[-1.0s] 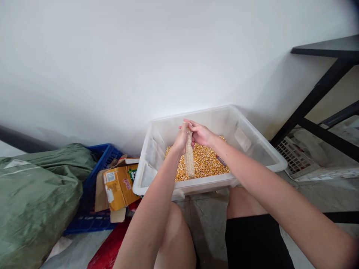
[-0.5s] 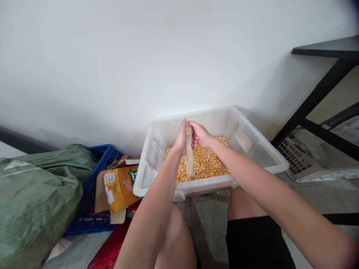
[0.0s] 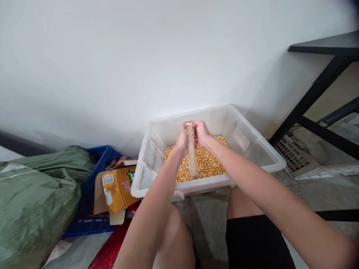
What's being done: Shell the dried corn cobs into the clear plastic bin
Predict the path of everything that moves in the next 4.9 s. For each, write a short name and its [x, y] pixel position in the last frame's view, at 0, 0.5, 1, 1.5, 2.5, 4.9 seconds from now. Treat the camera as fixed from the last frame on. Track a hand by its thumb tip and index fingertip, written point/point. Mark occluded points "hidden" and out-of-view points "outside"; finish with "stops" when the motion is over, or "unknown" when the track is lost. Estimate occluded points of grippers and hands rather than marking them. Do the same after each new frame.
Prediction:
bare pale corn cob: [192, 149] [192, 132] [213, 122] [216, 117] [163, 153] hidden
right hand: [190, 121]/[184, 124] [189, 119]/[192, 122] [228, 96]/[217, 96] [230, 91]/[218, 99] [164, 139]/[169, 136] unknown

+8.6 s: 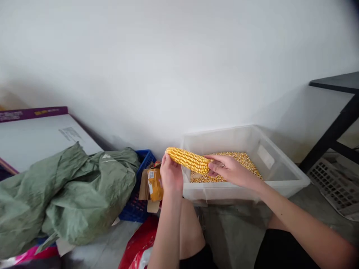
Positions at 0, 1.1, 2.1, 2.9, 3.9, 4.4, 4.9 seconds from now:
yellow ear of dried corn: [188, 161] [116, 212] [189, 178] [207, 144] [200, 148] [186, 146] [202, 142]
left hand: [169, 153]/[171, 151] [112, 199]/[105, 187] [187, 162]/[189, 150] [204, 130]/[207, 127] [206, 137]/[204, 139] [186, 131]/[188, 133] [200, 126]/[205, 126]
right hand: [208, 163]/[202, 158] outside [195, 158]/[195, 161] [219, 140]/[219, 147] [217, 148]/[215, 151] unknown

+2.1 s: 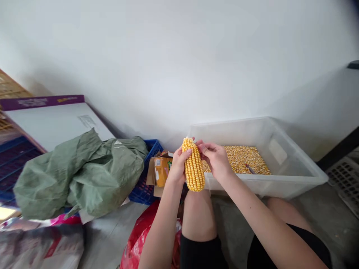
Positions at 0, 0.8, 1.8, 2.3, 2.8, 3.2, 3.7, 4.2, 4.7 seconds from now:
yellow ear of dried corn: [193, 165] [213, 134] [206, 139] [191, 134] [208, 131] [222, 136] [218, 138] [218, 139] [219, 142]
left hand: [191, 149]/[194, 138] [210, 120]/[214, 117] [213, 127]/[210, 130] [191, 119]/[194, 122] [207, 114]/[213, 115] [223, 122]/[226, 122] [216, 123]/[221, 125] [214, 124]/[221, 126] [216, 126]/[224, 127]
right hand: [199, 145]/[199, 149] [226, 130]/[225, 138] [223, 137]/[221, 139] unknown

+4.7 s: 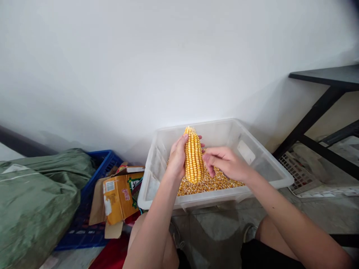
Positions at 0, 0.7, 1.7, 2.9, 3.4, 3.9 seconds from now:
yellow ear of dried corn: [193, 155] [191, 174] [152, 169] [198, 171] [204, 169] [207, 168]
left hand: [189, 136]/[197, 135] [197, 150]/[208, 147] [164, 155]/[159, 138] [190, 149]/[193, 143] [153, 210]/[150, 225] [150, 239]/[151, 224]
right hand: [205, 156]/[212, 168] [207, 156]/[211, 161] outside [205, 192]/[190, 153] [219, 191]/[197, 160] [220, 169]/[190, 157]

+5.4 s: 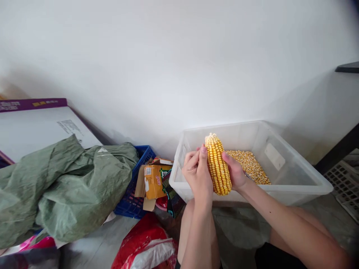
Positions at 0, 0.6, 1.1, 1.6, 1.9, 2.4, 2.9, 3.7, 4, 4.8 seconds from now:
yellow ear of dried corn: [217, 165] [225, 157] [229, 163] [237, 166] [237, 164] [237, 161] [233, 160] [233, 157] [234, 157] [228, 160]
left hand: [206, 150]/[210, 152] [178, 200]/[179, 207] [193, 183]/[193, 175] [224, 165]/[229, 162] [220, 162]/[225, 164] [234, 176]/[238, 186] [233, 188]/[232, 194] [230, 178]/[231, 175] [231, 177]/[228, 174] [217, 154]/[217, 149]
right hand: [221, 153]/[199, 162] [234, 139]/[209, 145] [233, 142]/[207, 150] [241, 141]/[206, 158] [242, 140]/[206, 155] [242, 138]/[210, 147] [231, 147]/[214, 154] [236, 143]/[222, 145] [234, 145]/[222, 147] [228, 149]/[218, 151]

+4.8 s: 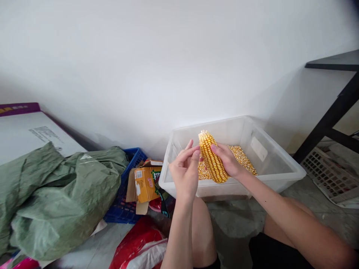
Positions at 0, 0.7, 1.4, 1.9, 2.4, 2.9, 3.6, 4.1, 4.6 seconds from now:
yellow ear of dried corn: [213, 157] [212, 157] [207, 156] [203, 141] [191, 143] [182, 143] [183, 146] [191, 147] [182, 145]
left hand: [199, 152]/[200, 147] [186, 217]/[187, 213] [186, 187]/[182, 175] [185, 124]/[191, 125] [188, 132]/[191, 135] [178, 133]/[180, 135] [171, 137]/[182, 136] [185, 136]/[192, 138] unknown
right hand: [211, 146]/[203, 149] [210, 146]/[204, 151] [199, 163]/[202, 150] [207, 159]/[205, 148] [205, 151]/[203, 145] [202, 149]/[200, 150] [198, 146]/[197, 149] [199, 145]/[196, 146] [203, 135]/[203, 134]

